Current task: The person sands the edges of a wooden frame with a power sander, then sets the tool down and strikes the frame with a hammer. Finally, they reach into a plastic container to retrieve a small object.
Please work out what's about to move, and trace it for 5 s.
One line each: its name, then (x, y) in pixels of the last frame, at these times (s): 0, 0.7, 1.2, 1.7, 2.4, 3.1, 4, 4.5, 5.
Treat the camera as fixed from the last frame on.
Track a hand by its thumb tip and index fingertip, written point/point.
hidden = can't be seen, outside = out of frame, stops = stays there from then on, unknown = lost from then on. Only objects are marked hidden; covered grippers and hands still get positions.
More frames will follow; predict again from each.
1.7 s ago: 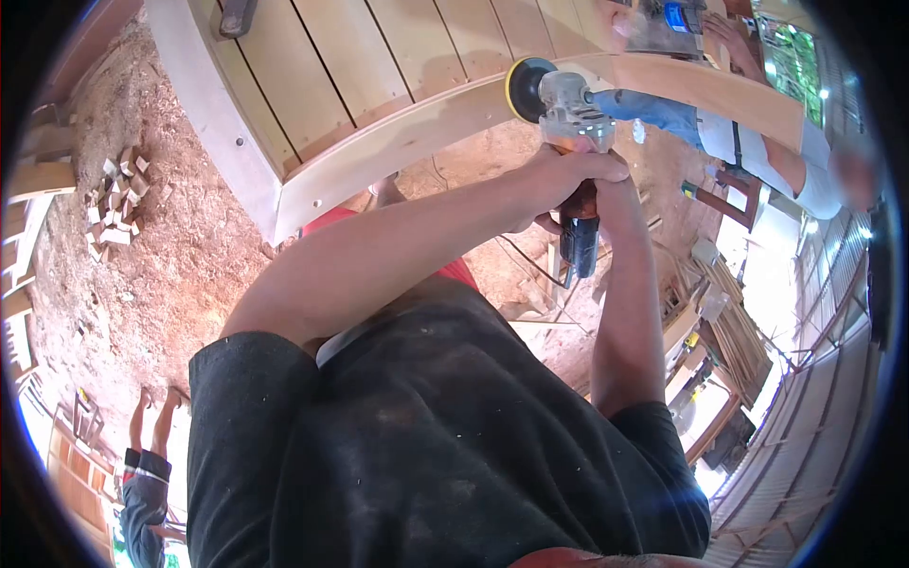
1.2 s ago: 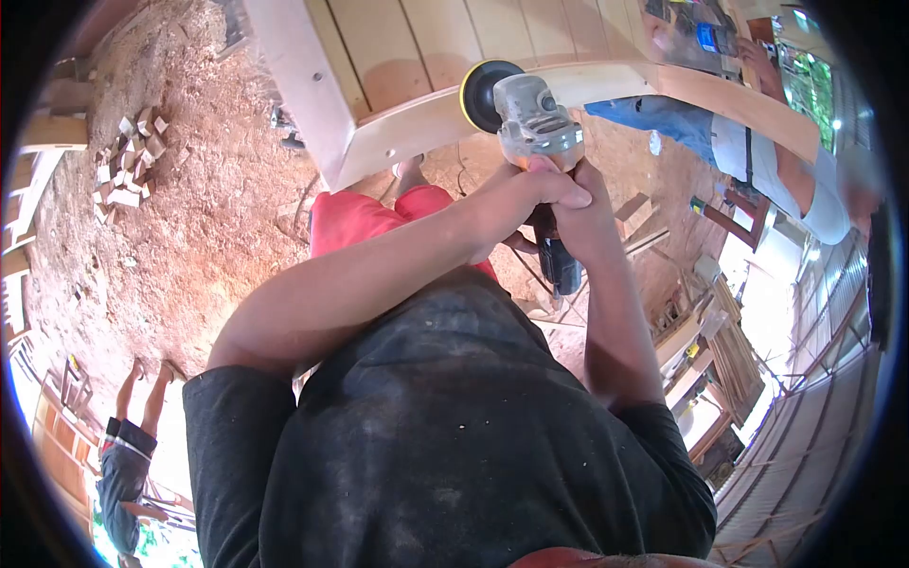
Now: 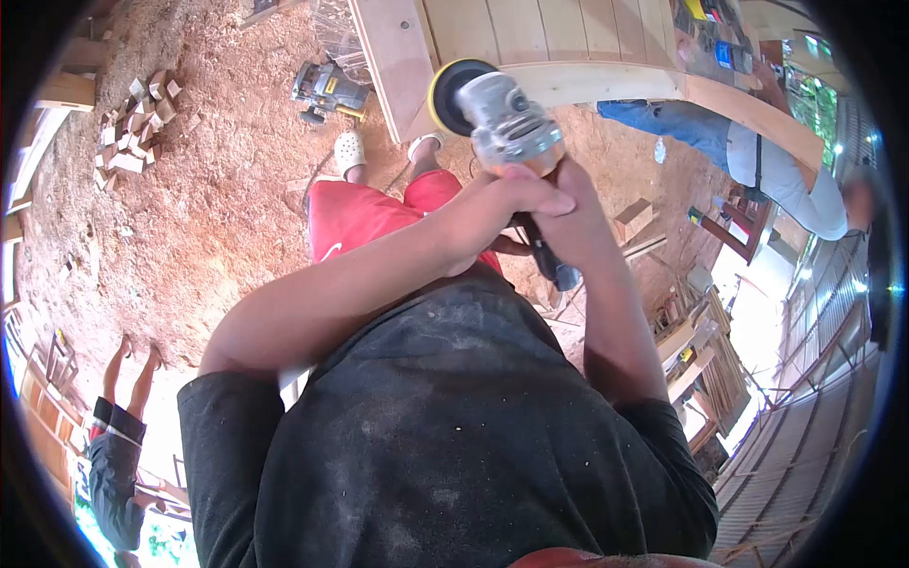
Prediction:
orange and silver disc sander: (518, 153) (624, 129) (574, 122) (568, 127) (600, 127) (546, 143) (518, 138) (608, 123) (668, 118)
left hand: (567, 198)/(561, 199) (666, 165)/(649, 170) (624, 156)/(608, 161) (610, 172)/(601, 165) (647, 165)/(630, 169) (598, 183)/(587, 174) (582, 176)/(578, 178) (656, 158)/(641, 163) (701, 149)/(688, 160)
right hand: (503, 174)/(507, 155) (621, 141)/(616, 132) (568, 140)/(561, 121) (554, 148)/(556, 127) (592, 139)/(584, 134) (531, 163)/(532, 144) (517, 172)/(531, 137) (604, 142)/(603, 124) (668, 132)/(660, 119)

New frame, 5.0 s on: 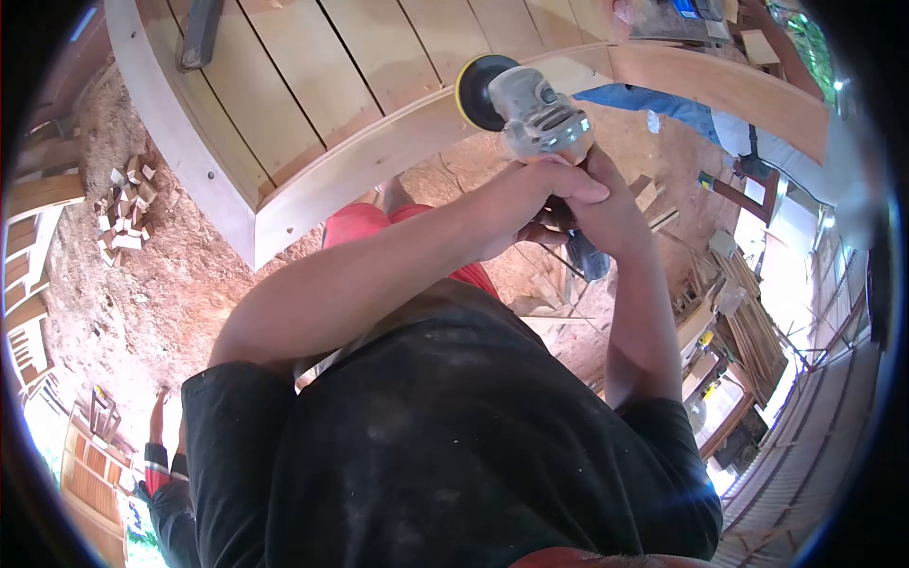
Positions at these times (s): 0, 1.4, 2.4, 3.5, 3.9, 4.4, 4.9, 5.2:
orange and silver disc sander: (550, 145) (313, 272) (281, 293) (548, 138) (393, 214) (287, 272) (280, 298) (344, 252)
left hand: (598, 186)/(593, 197) (343, 317)/(375, 311) (305, 344)/(346, 316) (597, 179)/(583, 191) (433, 265)/(448, 260) (309, 330)/(344, 307) (307, 355)/(342, 323) (378, 312)/(403, 295)
right hand: (548, 169)/(551, 142) (310, 297)/(319, 267) (298, 319)/(310, 283) (551, 154)/(552, 145) (385, 236)/(387, 214) (292, 305)/(307, 272) (294, 331)/(308, 290) (347, 290)/(362, 246)

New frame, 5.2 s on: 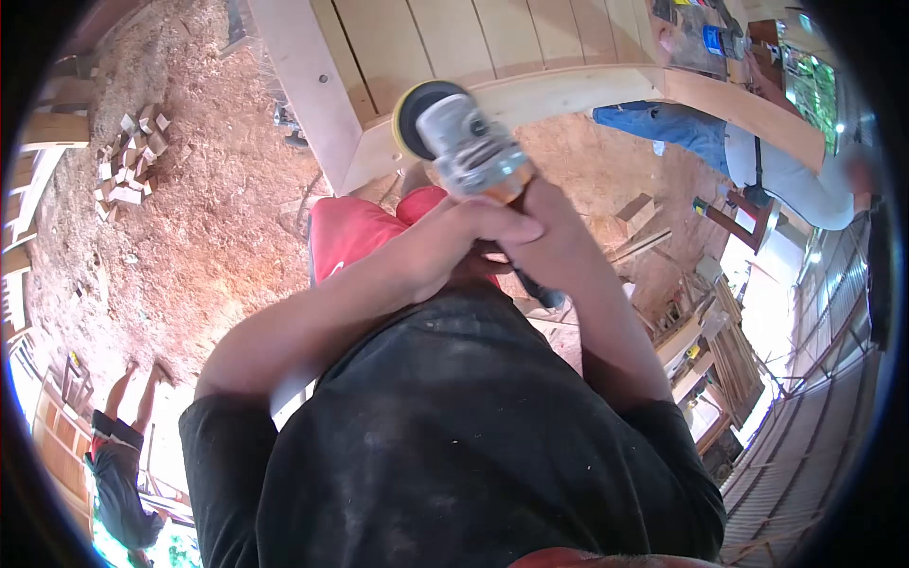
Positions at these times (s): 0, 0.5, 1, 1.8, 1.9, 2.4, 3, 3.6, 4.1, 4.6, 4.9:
orange and silver disc sander: (484, 173) (462, 180) (633, 136) (522, 173) (477, 186) (414, 171) (548, 147) (409, 164) (404, 157) (423, 194) (538, 150)
left hand: (534, 224)/(535, 221) (527, 221)/(528, 216) (510, 173)/(529, 107) (237, 267)/(210, 242) (247, 265)/(225, 241) (268, 255)/(251, 230) (324, 193)/(305, 160) (215, 201)/(224, 193) (232, 219)/(240, 215) (236, 163)/(233, 153) (348, 183)/(340, 137)
right hand: (479, 211)/(486, 177) (466, 220)/(484, 183) (627, 136)/(612, 143) (509, 182)/(502, 177) (458, 205)/(461, 195) (389, 219)/(412, 191) (534, 165)/(530, 151) (407, 205)/(419, 160) (406, 200)/(421, 153) (425, 238)/(447, 192) (531, 175)/(522, 158)

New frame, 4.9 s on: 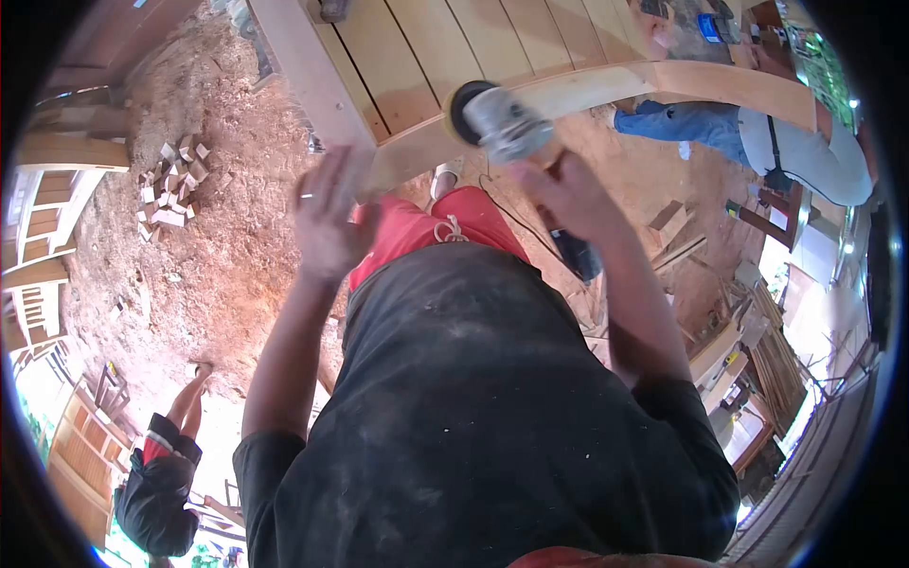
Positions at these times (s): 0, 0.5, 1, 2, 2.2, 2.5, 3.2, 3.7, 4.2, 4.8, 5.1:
orange and silver disc sander: (521, 148) (505, 163) (664, 117) (553, 319) (562, 299) (561, 276) (224, 254) (96, 170) outside hidden hidden
left hand: (364, 191)/(354, 152) (336, 179)/(312, 135) (556, 222)/(542, 181) (348, 235)/(355, 177) (334, 200)/(351, 143) (362, 302)/(369, 289) (168, 256)/(173, 242) (118, 253)/(133, 211) (149, 68)/(186, 39) outside outside
right hand: (513, 169)/(511, 159) (503, 196)/(518, 181) (650, 113)/(643, 128) (524, 325)/(531, 305) (544, 304)/(547, 287) (539, 280)/(545, 263) (204, 254)/(227, 231) (86, 188)/(104, 158) unknown

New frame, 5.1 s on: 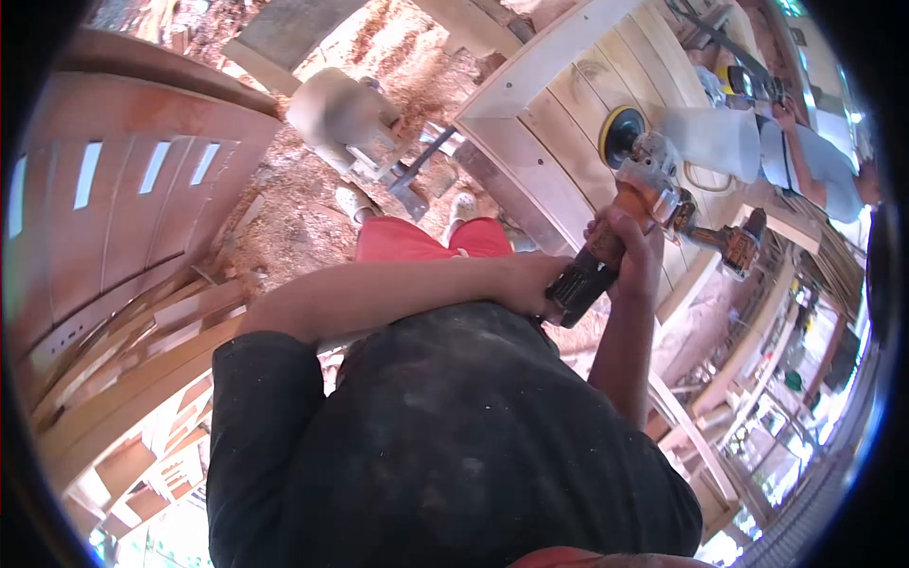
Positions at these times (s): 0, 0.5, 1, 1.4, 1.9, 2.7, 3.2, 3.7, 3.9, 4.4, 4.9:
orange and silver disc sander: (635, 203) (620, 155) (600, 247) (563, 213) (617, 305) (578, 235) (582, 227) (541, 181) (518, 168) (582, 228) (535, 170)
left hand: (557, 320)/(571, 279) (559, 273)/(565, 236) (450, 177)/(482, 137) (446, 186)/(456, 156) (501, 230)/(545, 201) (583, 260)/(560, 267) (608, 256)/(588, 257) (561, 212)/(551, 225) (543, 201)/(536, 217) (607, 251)/(594, 264) (553, 199)/(543, 216)
right hand: (617, 214)/(616, 201) (599, 155)/(602, 148) (578, 258)/(587, 249) (537, 241)/(537, 234) (601, 310)/(583, 309) (564, 238)/(551, 232) (575, 222)/(559, 231) (522, 179)/(520, 189) (497, 178)/(510, 182) (571, 226)/(564, 231) (514, 172)/(517, 178)

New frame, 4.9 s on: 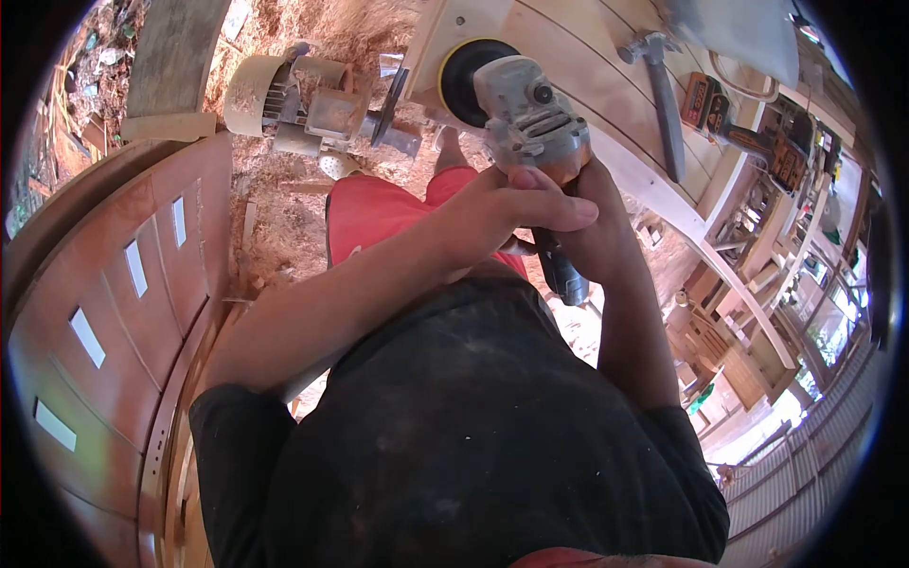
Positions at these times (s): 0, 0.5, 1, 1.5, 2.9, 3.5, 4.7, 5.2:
orange and silver disc sander: (543, 156) (532, 150) (615, 193) (533, 165) (630, 193) (558, 159) (559, 164) (516, 166)
left hand: (580, 207)/(569, 222) (573, 207)/(558, 221) (642, 242)/(627, 242) (578, 227)/(565, 230) (657, 241)/(643, 245) (589, 218)/(577, 217) (581, 230)/(574, 243) (547, 247)/(539, 250)
right hand: (515, 178)/(519, 161) (508, 178)/(511, 153) (602, 202)/(594, 185) (521, 209)/(541, 168) (614, 207)/(607, 188) (538, 184)/(547, 159) (529, 200)/(555, 161) (495, 213)/(536, 162)

